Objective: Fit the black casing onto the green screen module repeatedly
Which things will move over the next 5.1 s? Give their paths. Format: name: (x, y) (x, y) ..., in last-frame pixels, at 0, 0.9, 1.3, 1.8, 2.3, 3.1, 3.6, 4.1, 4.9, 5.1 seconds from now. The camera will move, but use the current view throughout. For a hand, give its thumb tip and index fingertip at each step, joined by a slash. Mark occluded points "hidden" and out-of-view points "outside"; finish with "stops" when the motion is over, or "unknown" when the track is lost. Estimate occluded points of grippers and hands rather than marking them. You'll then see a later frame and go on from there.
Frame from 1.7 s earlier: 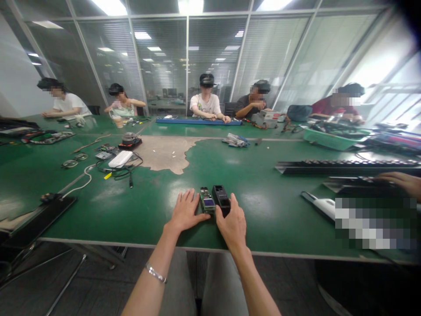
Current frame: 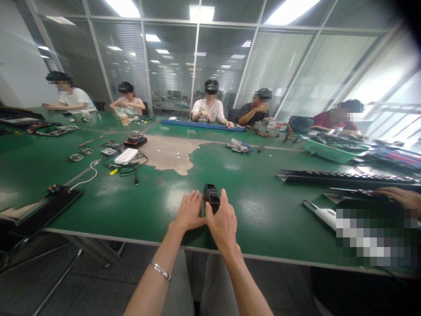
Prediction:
black plastic casing: (212, 197) (212, 198) (212, 198) (227, 194) (228, 200) (228, 200) (226, 202) (227, 193) (211, 196) (211, 198)
right hand: (211, 203)/(224, 190) (209, 205)/(223, 192) (210, 205)/(223, 192) (225, 199)/(241, 189) (226, 205)/(242, 196) (225, 208)/(239, 197) (224, 209)/(238, 198) (224, 198)/(242, 189) (209, 204)/(224, 189) (209, 206)/(224, 190)

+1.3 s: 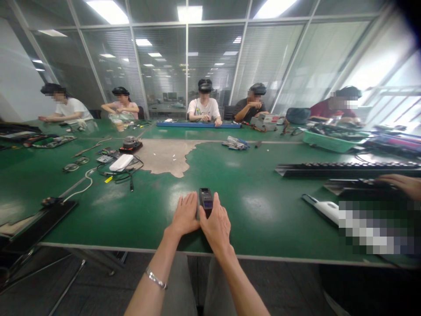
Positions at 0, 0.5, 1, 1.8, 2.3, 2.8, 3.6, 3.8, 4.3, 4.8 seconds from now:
black plastic casing: (206, 200) (221, 194) (223, 201) (222, 200) (221, 202) (220, 194) (204, 198) (205, 200) stops
left hand: (200, 217)/(198, 194) (210, 220)/(199, 194) (211, 220)/(201, 197) (210, 217)/(202, 198) (208, 217)/(201, 199) (208, 219)/(201, 199) (201, 218)/(198, 197) stops
right hand: (204, 207)/(217, 193) (218, 200)/(234, 189) (221, 206)/(237, 195) (220, 209)/(233, 197) (219, 210)/(233, 198) (217, 199)/(235, 188) (202, 206)/(217, 190) (202, 208)/(217, 191) (200, 208)/(219, 193) (202, 210)/(219, 196)

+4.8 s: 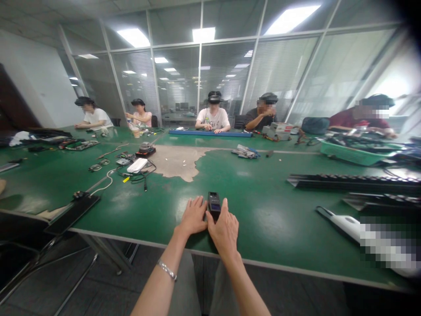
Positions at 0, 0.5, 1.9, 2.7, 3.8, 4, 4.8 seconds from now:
black plastic casing: (214, 205) (215, 204) (238, 203) (235, 205) (219, 200) (217, 200) (214, 205)
left hand: (207, 221)/(208, 202) (208, 221)/(209, 203) (218, 222)/(209, 201) (219, 221)/(210, 202) (216, 222)/(209, 203) (216, 222)/(209, 203) (210, 221)/(206, 201)
right hand: (211, 212)/(227, 200) (209, 212)/(220, 205) (234, 206)/(243, 204) (231, 213)/(247, 205) (219, 205)/(225, 202) (215, 205)/(223, 201) (212, 211)/(220, 207)

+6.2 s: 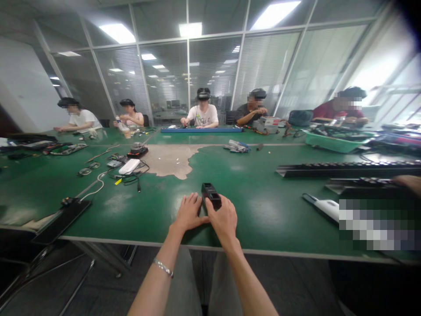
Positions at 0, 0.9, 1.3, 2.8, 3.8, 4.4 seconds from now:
black plastic casing: (211, 196) (232, 200) (232, 201) (209, 199) (209, 200) (233, 197)
right hand: (211, 200)/(217, 197) (229, 208)/(238, 204) (230, 209)/(244, 201) (207, 204)/(215, 198) (209, 205)/(219, 193) (233, 205)/(246, 196)

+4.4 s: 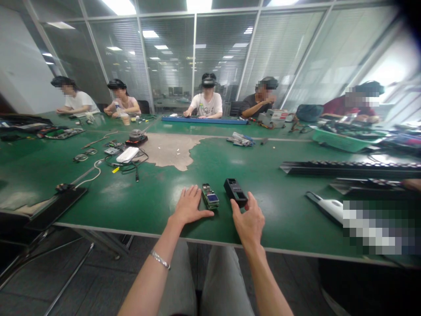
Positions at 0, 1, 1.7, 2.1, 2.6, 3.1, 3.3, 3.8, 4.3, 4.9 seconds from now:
black plastic casing: (236, 192) (234, 195) (222, 185) (209, 188) (209, 193) (209, 193) (210, 190) (234, 191) (232, 194) (231, 194)
left hand: (214, 214)/(202, 190) (213, 209)/(203, 190) (212, 210)/(202, 190) (209, 210)/(202, 190) (206, 211)/(201, 189) (205, 209)/(201, 190) (208, 210)/(202, 190) (213, 210)/(202, 189) unknown
right hand: (235, 200)/(249, 192) (230, 202)/(248, 194) (223, 191)/(237, 182) (209, 193)/(223, 181) (208, 202)/(221, 189) (207, 199)/(221, 186) (210, 194)/(223, 182) (233, 197)/(248, 188) (231, 201)/(246, 191) (232, 200)/(244, 191)

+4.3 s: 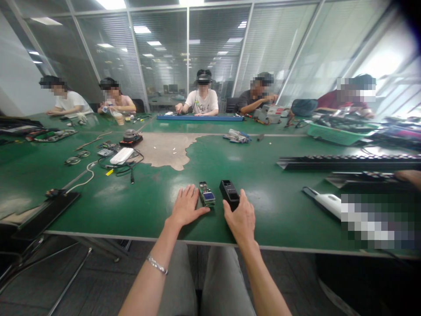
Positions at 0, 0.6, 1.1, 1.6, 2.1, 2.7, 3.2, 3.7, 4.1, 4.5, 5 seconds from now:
black plastic casing: (230, 193) (229, 193) (211, 187) (205, 193) (206, 194) (212, 187) (231, 192) (229, 193) (228, 193) (222, 187) (207, 190)
right hand: (228, 200)/(243, 190) (229, 199)/(242, 189) (210, 191)/(224, 179) (205, 198)/(216, 185) (204, 201)/(218, 188) (212, 191)/(227, 178) (230, 199)/(243, 188) (226, 199)/(242, 188) (228, 200)/(242, 189) (222, 192)/(236, 181) (205, 195)/(218, 182)

